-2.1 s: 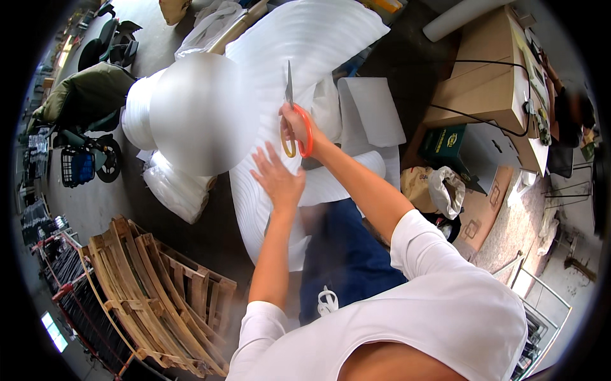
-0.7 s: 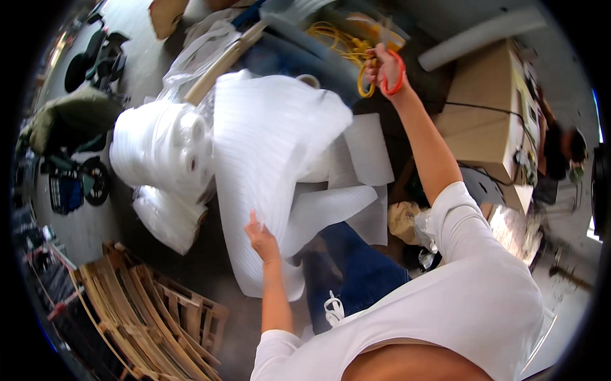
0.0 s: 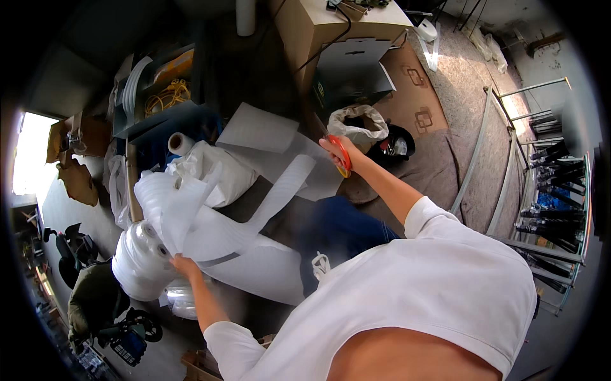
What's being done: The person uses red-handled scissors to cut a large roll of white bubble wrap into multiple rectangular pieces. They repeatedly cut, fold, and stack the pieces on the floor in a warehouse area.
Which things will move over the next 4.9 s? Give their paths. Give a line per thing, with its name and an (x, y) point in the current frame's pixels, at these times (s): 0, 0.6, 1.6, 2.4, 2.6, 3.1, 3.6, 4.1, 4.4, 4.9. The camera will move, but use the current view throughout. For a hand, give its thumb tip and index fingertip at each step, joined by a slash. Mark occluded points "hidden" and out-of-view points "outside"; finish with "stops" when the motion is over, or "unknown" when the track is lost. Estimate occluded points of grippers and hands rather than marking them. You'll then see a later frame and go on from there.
red-handled scissors: (339, 155) (314, 24) hidden (483, 119) (483, 119) hidden hidden hidden hidden hidden
long white foam wrap strip: (196, 224) (297, 153) (426, 259) outside outside outside outside outside outside outside
left hand: (182, 260)/(177, 253) (262, 207)/(254, 200) (384, 357)/(375, 354) outside outside outside outside outside outside outside
right hand: (320, 142)/(326, 150) (312, 24)/(319, 22) unknown

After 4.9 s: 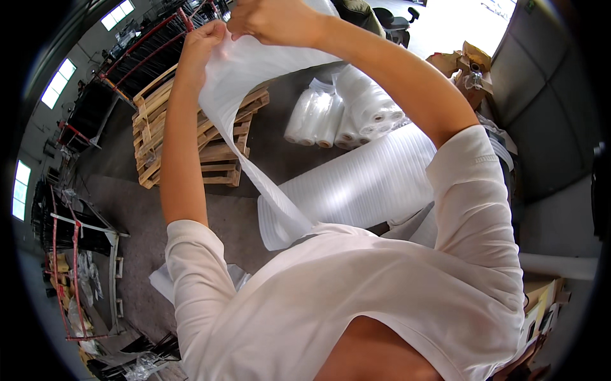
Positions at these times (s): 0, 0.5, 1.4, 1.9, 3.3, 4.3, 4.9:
long white foam wrap strip: (248, 67) (213, 137) (261, 122) (276, 127) (302, 133) (326, 153) (239, 160)
left hand: (219, 22)/(227, 29) (114, 83)/(115, 84) (229, 112)/(222, 112) (257, 120)/(254, 120) (295, 81)/(290, 76) (289, 110)/(290, 111) (156, 95)/(157, 95)
right hand: (255, 41)/(248, 34) (392, 156)/(394, 149) (271, 85)/(264, 84) (269, 114)/(266, 108) (312, 112)/(309, 108) (314, 111)/(303, 100) (412, 224)/(410, 222)

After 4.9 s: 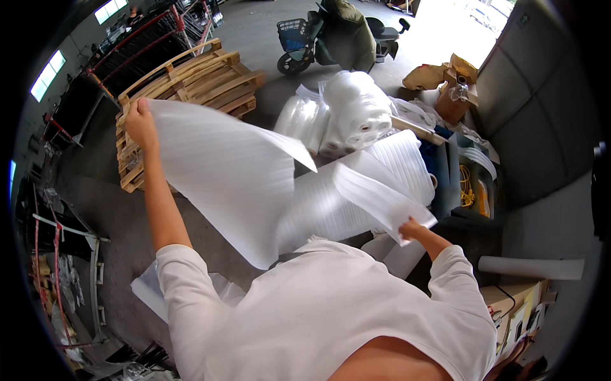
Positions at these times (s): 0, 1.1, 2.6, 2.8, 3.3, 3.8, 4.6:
long white foam wrap strip: (229, 171) (327, 183) (327, 156) (327, 175) (268, 162) (234, 175) (302, 173)
left hand: (144, 97)/(145, 98) (294, 131)/(290, 132) (284, 139)/(279, 136) (292, 135)/(288, 133) (222, 99)/(223, 104) (247, 98)/(249, 104) (298, 133)/(295, 133)
right hand: (398, 233)/(396, 231) (314, 134)/(309, 124) (337, 121)/(340, 117) (311, 129)/(311, 125) (328, 195)/(326, 194) (372, 174)/(371, 171) (311, 139)/(310, 133)

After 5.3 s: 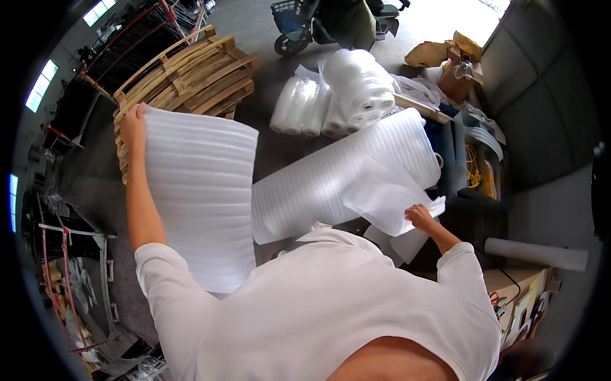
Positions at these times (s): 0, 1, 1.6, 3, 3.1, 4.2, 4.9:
long white foam wrap strip: (200, 186) (305, 165) (196, 187) (296, 174) (297, 176) (322, 182) (414, 76)
left hand: (152, 97)/(151, 102) (303, 116)/(296, 120) (152, 118)/(152, 123) (305, 123)/(298, 127) (306, 124)/(299, 128) (320, 130)/(339, 134) (374, 95)/(370, 95)
right hand: (404, 215)/(403, 214) (318, 122)/(318, 116) (416, 204)/(416, 202) (313, 136)/(312, 126) (313, 137)/(312, 128) (341, 150)/(340, 142) (395, 121)/(391, 122)

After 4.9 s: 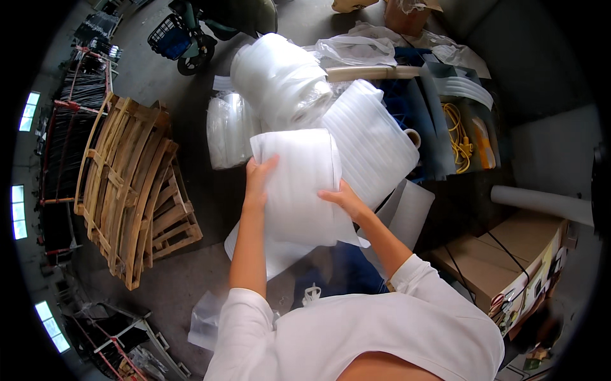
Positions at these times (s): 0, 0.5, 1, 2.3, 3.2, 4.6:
long white foam wrap strip: (299, 186) (302, 150) (276, 69) (270, 66) stops
white foam wrap sheet: (406, 214) (406, 214) (406, 214) (406, 214) (406, 214) (364, 314)
left hand: (277, 157)/(275, 150) (278, 140)/(268, 125) (259, 131)/(256, 121) (329, 266)/(332, 265) (345, 239)/(345, 239) (468, 336)/(442, 343)
right hand: (321, 190)/(320, 176) (317, 133)/(319, 128) (298, 66)/(307, 67) (362, 291)/(361, 290) (401, 244)/(399, 244) outside

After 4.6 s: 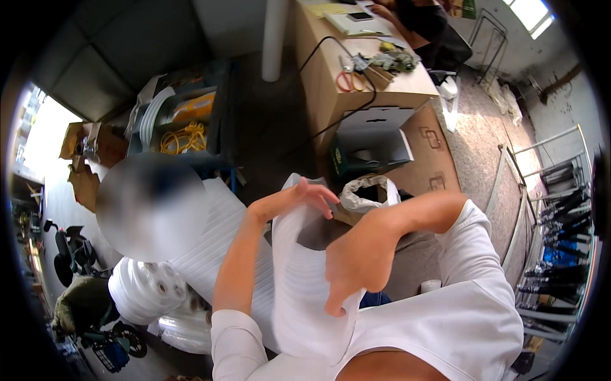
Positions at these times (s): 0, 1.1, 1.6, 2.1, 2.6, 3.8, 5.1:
white foam wrap sheet: (310, 286) (150, 249) (217, 207) (253, 218) (182, 302) (277, 223) (255, 214)
right hand: (364, 281)/(345, 306) (288, 184)/(259, 182) (303, 122)/(302, 45) (191, 234)/(175, 231) (384, 189)/(382, 188) (250, 241)/(237, 248) (278, 179)/(271, 179)

